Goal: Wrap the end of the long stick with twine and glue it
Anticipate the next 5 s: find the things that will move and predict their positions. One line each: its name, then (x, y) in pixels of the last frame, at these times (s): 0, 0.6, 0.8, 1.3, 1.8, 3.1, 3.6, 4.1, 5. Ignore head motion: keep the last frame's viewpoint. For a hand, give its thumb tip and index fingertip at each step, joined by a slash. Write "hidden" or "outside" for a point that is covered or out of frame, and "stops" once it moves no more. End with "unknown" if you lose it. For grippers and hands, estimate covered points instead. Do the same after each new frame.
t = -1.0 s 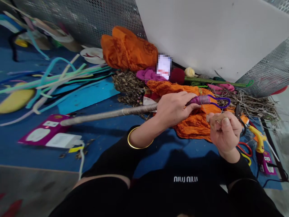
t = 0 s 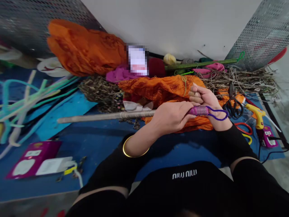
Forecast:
long twine-wrapped stick with purple end: (139, 115) (125, 108) (120, 108) (109, 115) (101, 116) (107, 114) (109, 114) (102, 116) (138, 112)
thin brown twine: (195, 98) (190, 97) (192, 95) (195, 93) (183, 103) (196, 97) (210, 92) (205, 95) (198, 100)
left hand: (194, 115)/(191, 109) (191, 114)/(189, 107) (189, 111)/(190, 104) (184, 102)/(183, 95) (179, 99)/(179, 91) (174, 91)/(174, 85) (179, 96)/(176, 84) (177, 95)/(173, 80) (196, 120)/(190, 116)
right hand: (189, 82)/(197, 91) (193, 85)/(192, 97) (190, 88)/(192, 100) (193, 95)/(193, 105) (184, 110)/(183, 116) (196, 101)/(200, 101) (212, 93)/(210, 89) unknown

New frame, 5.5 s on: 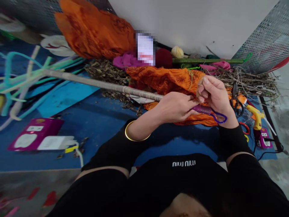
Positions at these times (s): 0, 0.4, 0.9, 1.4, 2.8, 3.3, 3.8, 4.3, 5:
long twine-wrapped stick with purple end: (135, 92) (116, 92) (111, 99) (106, 102) (109, 99) (112, 101) (128, 93) (130, 92) (110, 94)
thin brown twine: (200, 93) (206, 89) (195, 99) (191, 97) (190, 92) (194, 99) (200, 92) (199, 93) (209, 91)
left hand: (195, 110)/(194, 104) (191, 102)/(195, 94) (187, 92)/(189, 84) (182, 84)/(183, 76) (181, 81)/(179, 71) (184, 84)/(180, 80) (194, 109)/(191, 104) (195, 111)/(190, 108) (188, 98)/(186, 94)
right hand: (202, 78)/(200, 91) (210, 83)/(204, 93) (197, 106)/(200, 113) (193, 109)/(203, 117) (190, 94)/(191, 80) (204, 92)/(205, 104) (198, 75)/(203, 85) (198, 75)/(201, 87) (214, 85)/(210, 93)

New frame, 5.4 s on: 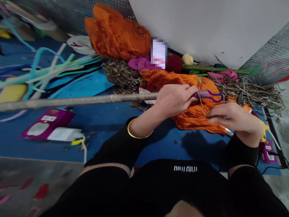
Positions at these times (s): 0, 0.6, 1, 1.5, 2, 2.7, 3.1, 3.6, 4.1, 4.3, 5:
long twine-wrapped stick with purple end: (121, 98) (116, 99) (116, 102) (126, 101) (126, 101) (137, 103) (143, 102) (157, 103) (163, 104) stops
thin brown twine: (203, 107) (210, 93) (197, 98) (212, 93) (214, 101) (203, 106) (205, 105) (205, 98) stops
left hand: (194, 98)/(192, 93) (191, 91)/(190, 85) (190, 89)/(189, 83) (195, 96)/(193, 90) (198, 98)/(196, 95) (198, 96)/(192, 91) (198, 98)/(193, 91) (199, 110)/(199, 101) (206, 112)/(202, 106) (204, 114)/(201, 107) (201, 111)/(201, 104)
right hand: (208, 122)/(208, 121) (214, 92)/(209, 101) (192, 103)/(195, 103) (227, 87)/(214, 101) (228, 91)/(218, 108) (212, 102)/(210, 117) (211, 91)/(216, 102) (202, 88)/(208, 94) (200, 88)/(209, 96) (200, 89)/(209, 96) (202, 93)/(206, 102)

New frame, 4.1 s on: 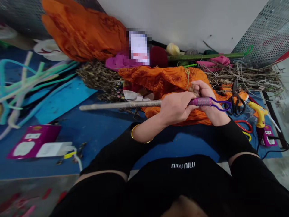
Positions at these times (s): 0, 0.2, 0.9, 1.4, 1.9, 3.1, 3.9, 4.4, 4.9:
long twine-wrapped stick with purple end: (148, 104) (147, 104) (148, 103) (141, 102) (96, 105) (101, 107) (110, 107) (120, 107) (119, 106)
thin brown twine: (195, 90) (195, 89) (193, 89) (195, 89) (207, 85) (198, 82) (187, 97) (187, 100) (186, 101)
left hand: (197, 106)/(194, 99) (197, 107)/(193, 100) (193, 104)/(192, 97) (193, 102)/(195, 97) (177, 84)/(181, 74) (178, 82)/(180, 73) (183, 88)/(181, 74) (182, 92)/(180, 85) (183, 90)/(177, 86)
right hand: (189, 79)/(200, 87) (189, 80)/(199, 87) (187, 85)/(195, 95) (191, 92)/(198, 102) (211, 88)/(210, 96) (201, 88)/(194, 97) (191, 99)/(188, 114) (187, 107)/(189, 117) (191, 105)/(190, 115)

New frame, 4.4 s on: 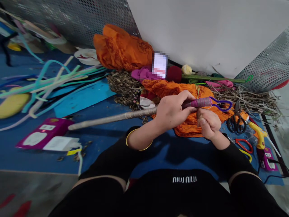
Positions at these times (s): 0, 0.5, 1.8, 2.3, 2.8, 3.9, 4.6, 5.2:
long twine-wrapped stick with purple end: (142, 113) (143, 112) (147, 105) (146, 106) (137, 108) (134, 111) (146, 108) (157, 109)
thin brown twine: (200, 115) (198, 115) (205, 104) (203, 103) (208, 102) (198, 106) (200, 111) (203, 107)
left hand: (194, 107)/(193, 101) (196, 105)/(191, 102) (198, 115)/(197, 111) (194, 113)/(195, 110) (196, 110)/(197, 106) (193, 101)/(192, 96) (200, 107)/(194, 101) (197, 121)/(199, 115)
right hand: (200, 120)/(199, 129) (203, 119)/(198, 128) (204, 100)/(204, 110) (204, 101)/(203, 113) (204, 104)/(204, 111) (199, 108)/(198, 110) (207, 92)/(208, 103) (199, 92)/(204, 102)

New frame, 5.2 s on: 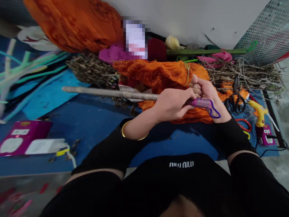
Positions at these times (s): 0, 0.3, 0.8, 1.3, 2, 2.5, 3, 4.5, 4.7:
long twine-wrapped stick with purple end: (139, 96) (146, 98) (145, 96) (136, 98) (115, 100) (107, 101) (107, 102) (117, 103) (115, 100)
thin brown twine: (196, 89) (196, 88) (196, 86) (193, 81) (204, 76) (193, 89) (198, 92) (185, 94) (180, 95)
left hand: (190, 106)/(192, 98) (191, 107)/(192, 100) (195, 107)/(190, 99) (187, 99)/(192, 90) (186, 90)/(191, 81) (182, 85)/(187, 75) (181, 86)/(183, 79) (178, 83)/(181, 78) (182, 82)/(178, 80)

